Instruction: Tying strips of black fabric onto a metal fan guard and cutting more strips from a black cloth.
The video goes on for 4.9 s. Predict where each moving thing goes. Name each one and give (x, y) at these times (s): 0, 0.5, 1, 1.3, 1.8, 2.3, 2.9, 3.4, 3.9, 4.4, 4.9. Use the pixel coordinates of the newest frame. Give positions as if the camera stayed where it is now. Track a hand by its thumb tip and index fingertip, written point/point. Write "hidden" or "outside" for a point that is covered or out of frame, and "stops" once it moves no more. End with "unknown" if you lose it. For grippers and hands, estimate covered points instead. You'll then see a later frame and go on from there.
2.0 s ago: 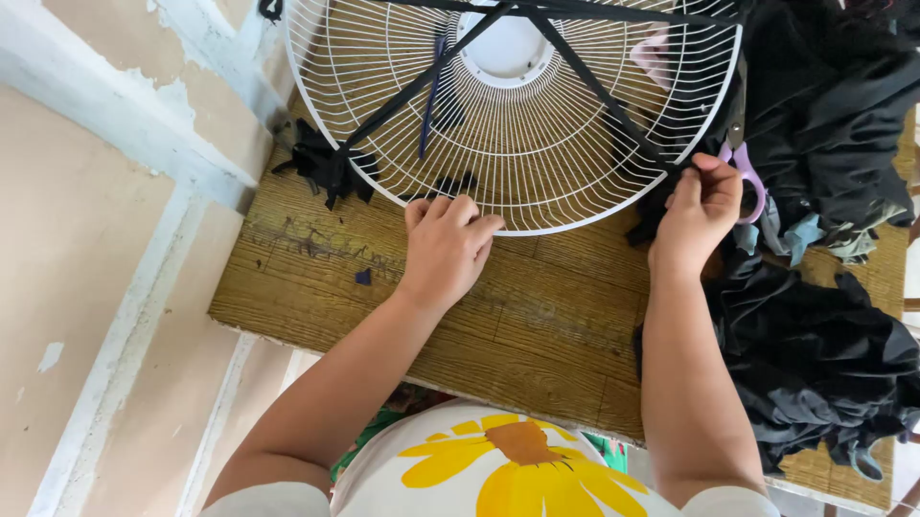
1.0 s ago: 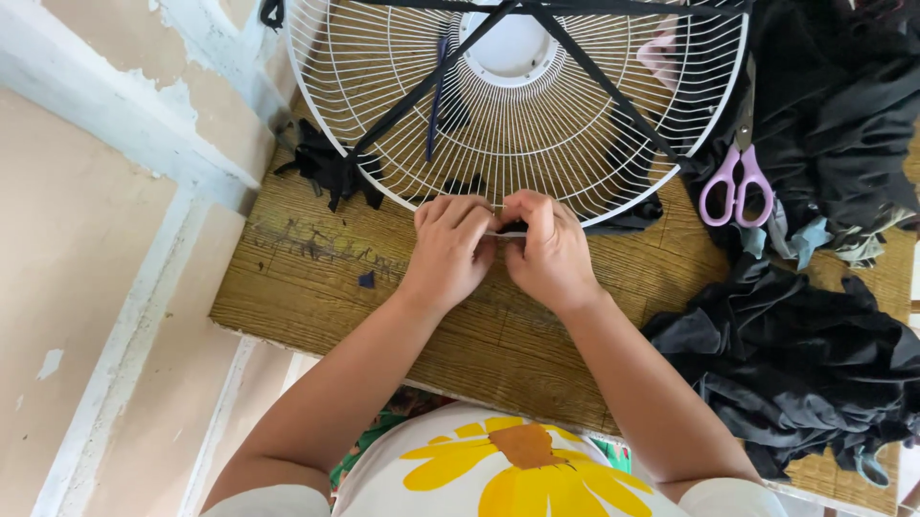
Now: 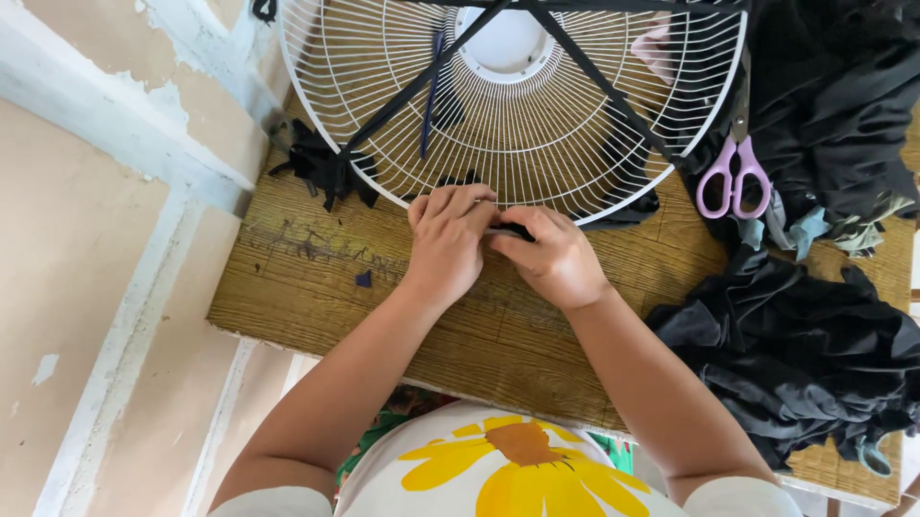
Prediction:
long black fabric strip: (611, 215) (567, 218) (568, 217) (571, 217) (574, 120) (573, 125) (609, 122) (597, 135) (593, 134) (589, 167) (614, 112)
left hand: (483, 228)/(493, 214) (420, 209)/(411, 197) (417, 199)/(426, 196) (519, 232)/(536, 198) (587, 75)/(582, 117) unknown
right hand: (511, 247)/(496, 240) (526, 281)/(509, 271) (526, 274)/(520, 267) (528, 276)/(521, 268) (535, 279)/(527, 277) (532, 276)/(524, 277) (544, 239)/(551, 215) (548, 202)/(554, 198) (696, 91)/(686, 76) (619, 184)/(601, 166) (884, 58)/(848, 26)

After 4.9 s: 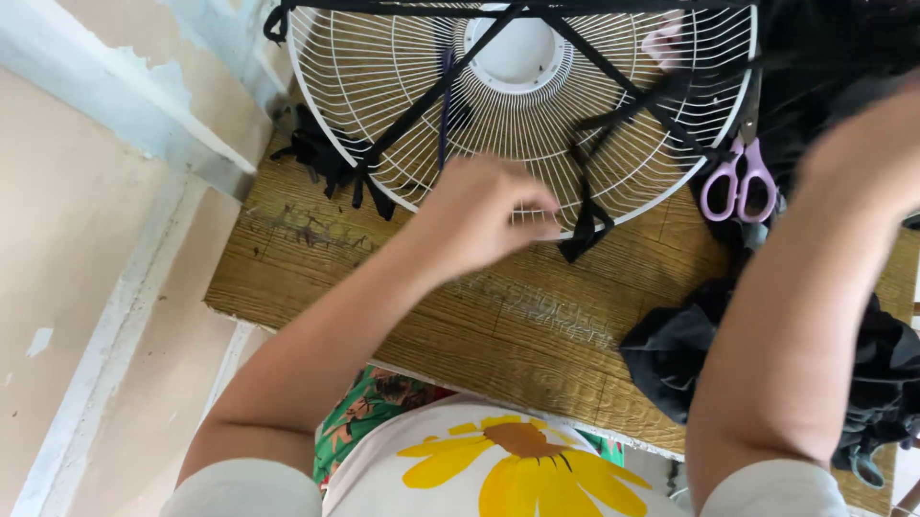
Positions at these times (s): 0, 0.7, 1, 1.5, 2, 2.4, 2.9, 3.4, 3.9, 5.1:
white wire fan guard: (517, 68) (518, 58) (521, 60) (519, 59) (523, 47) (521, 42) (521, 43) (529, 47) (532, 59) (532, 59)
long black fabric strip: (625, 112) (640, 189) (628, 211) (633, 210) (648, 204) (610, 206) (609, 207) (597, 212) (606, 209) (528, 161)
left hand: (555, 226)/(553, 213) (497, 231)/(509, 220) (498, 233)/(507, 212) (504, 242)/(513, 219) (514, 243)/(525, 217) (515, 236)/(524, 222) (516, 243)/(529, 222) (507, 235)/(516, 222) (556, 235)/(555, 214) (518, 218)/(519, 214)
right hand: (902, 67)/(867, 33) (553, 194)/(555, 181) (527, 220)/(523, 214) (536, 211)/(532, 196) (539, 217)/(527, 183) (529, 246)/(521, 253) (533, 234)/(527, 246) (516, 277)/(522, 272) (504, 299)/(509, 290) (591, 225)/(587, 216)

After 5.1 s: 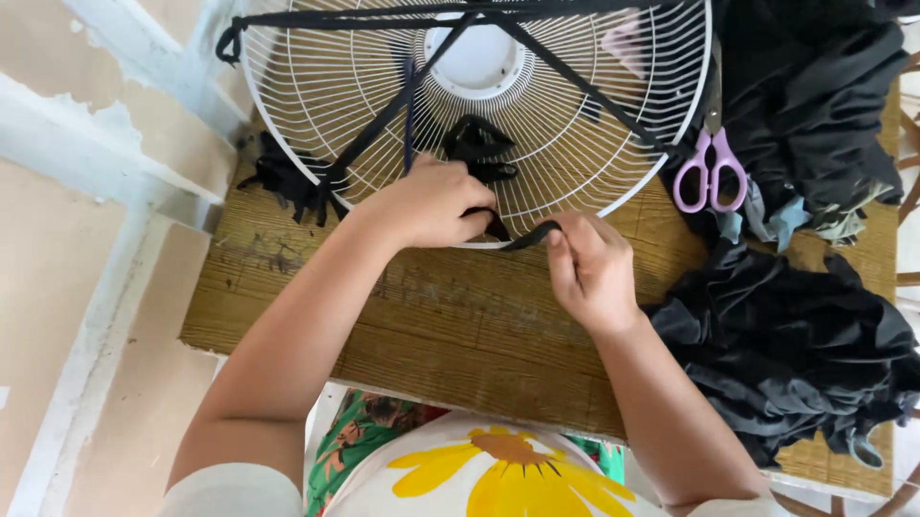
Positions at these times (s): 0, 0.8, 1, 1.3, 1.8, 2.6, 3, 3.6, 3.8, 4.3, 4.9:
white wire fan guard: (476, 75) (476, 75) (476, 75) (476, 75) (476, 75) (476, 75) (476, 75) (513, 66) (494, 63) (535, 58) (509, 70)
long black fabric strip: (486, 169) (471, 164) (469, 165) (473, 165) (473, 167) (477, 168) (475, 158) (546, 161) (553, 120) (550, 114) outside
left hand: (483, 227)/(485, 223) (511, 238)/(510, 239) (510, 234)/(506, 235) (508, 226)/(500, 237) (503, 244)/(499, 228) (500, 204)/(489, 197) (502, 192)/(489, 182) (508, 182)/(488, 169) (535, 132)/(527, 138) (445, 139)/(426, 138) (250, 3)/(282, 17)
right hand: (552, 230)/(546, 220) (526, 237)/(523, 224) (508, 253)/(523, 231) (513, 247)/(517, 235) (522, 239)/(525, 231) (512, 309)/(513, 301) (476, 300)/(472, 279) (661, 216)/(649, 200) (522, 267)/(516, 225) (634, 186)/(646, 186) (509, 263)/(531, 239)

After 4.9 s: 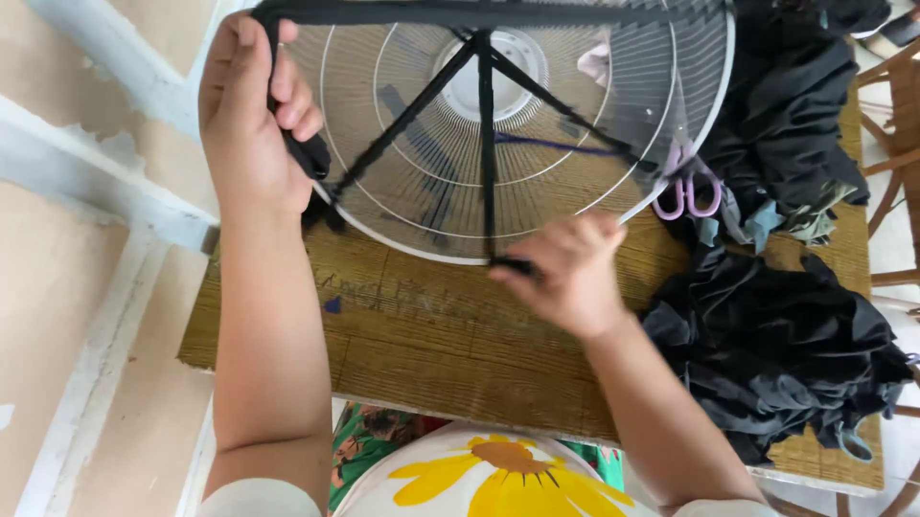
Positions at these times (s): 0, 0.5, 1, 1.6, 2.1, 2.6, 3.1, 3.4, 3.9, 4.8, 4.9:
white wire fan guard: (496, 86) (459, 89) (485, 63) (481, 59) (489, 54) stops
long black fabric strip: (431, 14) (497, 76) (511, 82) (512, 88) (504, 76) (483, 76) (450, 59) (487, 71) (520, 96) (519, 105) (522, 106)
scissors with lilac handles: (686, 169) (686, 169) (686, 169) (686, 169) (691, 155) (693, 170) (746, 127) (611, 151) (578, 171) (531, 179) (527, 179)
left hand: (259, 31)/(288, 43) (433, 145)/(441, 150) (481, 171)/(480, 152) (504, 218)/(510, 210) (477, 201)/(486, 196) (444, 174)/(442, 169) (402, 148)/(381, 146) (448, 169)/(428, 152) (524, 271)/(547, 259) (553, 324)/(564, 312) (547, 317)/(563, 304)
right hand: (503, 267)/(522, 243) (490, 276)/(485, 248) (540, 241)/(535, 208) (558, 247)/(541, 233) (691, 198)/(712, 182) (696, 195)/(702, 194) (705, 185)/(697, 179) (583, 223)/(573, 205) (550, 238)/(546, 213) (511, 259)/(518, 231) (514, 254)/(522, 229)

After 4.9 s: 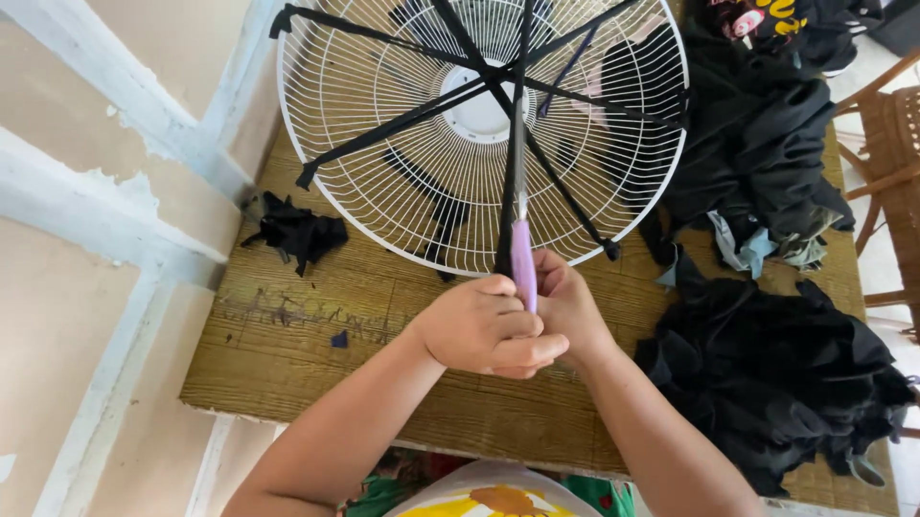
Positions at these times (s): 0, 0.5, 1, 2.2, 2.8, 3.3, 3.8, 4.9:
long black fabric strip: (513, 151) (535, 145) (534, 152) (455, 125) (472, 133) (474, 132) (482, 133) (490, 145)
scissors with lilac handles: (522, 223) (595, 211) (597, 214) (534, 267) (534, 278) (535, 282) (524, 283) (516, 294)
left hand: (546, 355)/(561, 343) (513, 273)/(519, 248) (516, 280)/(511, 270) (424, 201)/(430, 161) (450, 222)/(453, 183) (446, 224)/(445, 219) (456, 237)/(458, 236) (465, 257)/(476, 247)
right hand: (510, 291)/(516, 265) (550, 270)/(564, 248) (545, 276)/(566, 254) (563, 322)/(556, 285) (566, 324)/(560, 306) (585, 329)/(547, 307) (562, 331)/(538, 310) (543, 341)/(532, 322)

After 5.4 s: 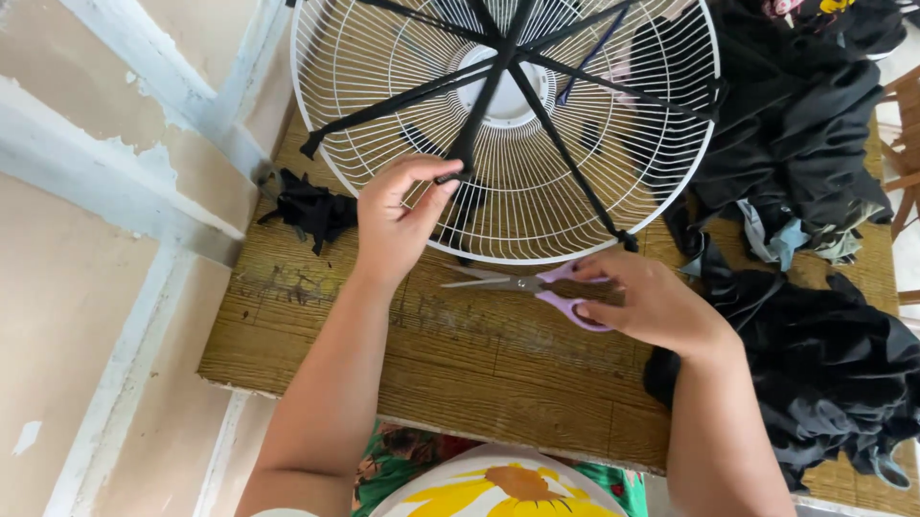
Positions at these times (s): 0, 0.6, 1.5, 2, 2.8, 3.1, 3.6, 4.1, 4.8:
long black fabric strip: (483, 103) (536, 129) (472, 95) (496, 90) (532, 116) (526, 110) (497, 107) (504, 126) (527, 130)
left hand: (454, 181)/(455, 165) (509, 245)/(515, 233) (439, 180)/(442, 163) (464, 195)/(474, 179) (516, 237)/(544, 199) (527, 241)/(538, 206) (469, 211)/(478, 192) (494, 263)/(502, 253) (492, 270)/(503, 241)
right hand: (587, 310)/(577, 276) (540, 197)/(515, 202) (522, 39)/(533, 45) (501, 122)/(501, 115) (542, 232)/(541, 221) (563, 231)/(554, 218) (508, 258)/(518, 227) (517, 270)/(521, 253) (542, 222)/(542, 234)

